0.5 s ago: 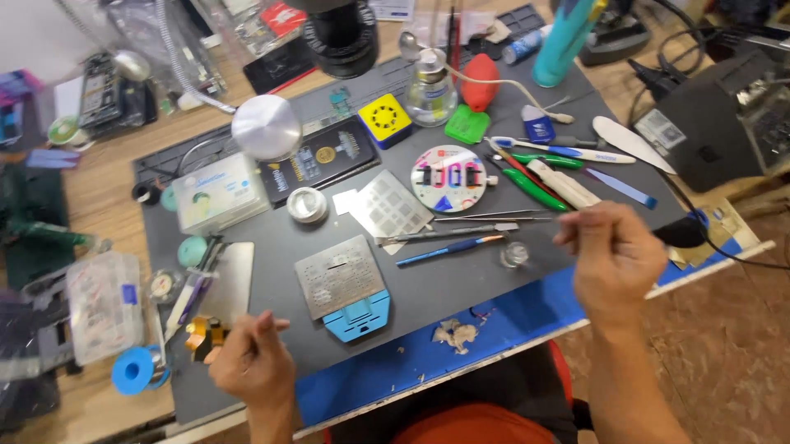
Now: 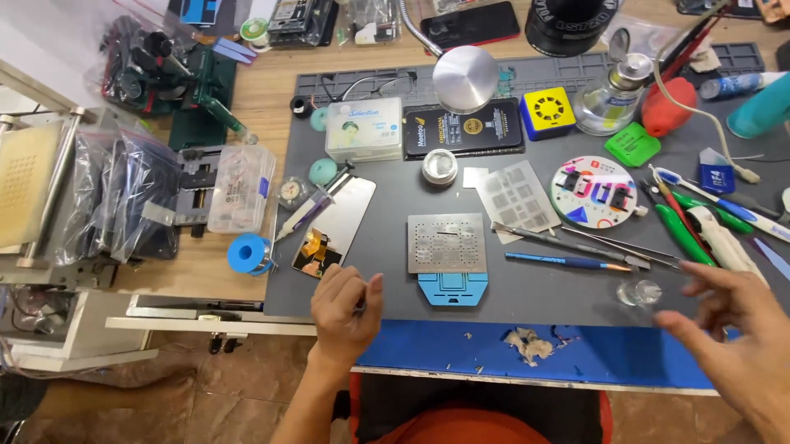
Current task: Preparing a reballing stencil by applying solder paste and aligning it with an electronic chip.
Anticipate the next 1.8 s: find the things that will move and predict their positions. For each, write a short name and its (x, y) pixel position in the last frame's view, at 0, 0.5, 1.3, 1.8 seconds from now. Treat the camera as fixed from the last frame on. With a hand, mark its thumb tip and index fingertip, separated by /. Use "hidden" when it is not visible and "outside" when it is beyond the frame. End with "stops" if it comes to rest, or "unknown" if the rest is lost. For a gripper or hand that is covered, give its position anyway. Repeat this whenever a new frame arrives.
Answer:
small clear glass cap: (639, 294) (775, 200) (692, 155) (692, 155)
left hand: (378, 277)/(359, 309) (385, 255)/(382, 279) (379, 245)/(374, 269) (379, 243)/(375, 267)
right hand: (660, 311)/(682, 264) (746, 210)/(784, 180) outside (741, 275)/(746, 249)

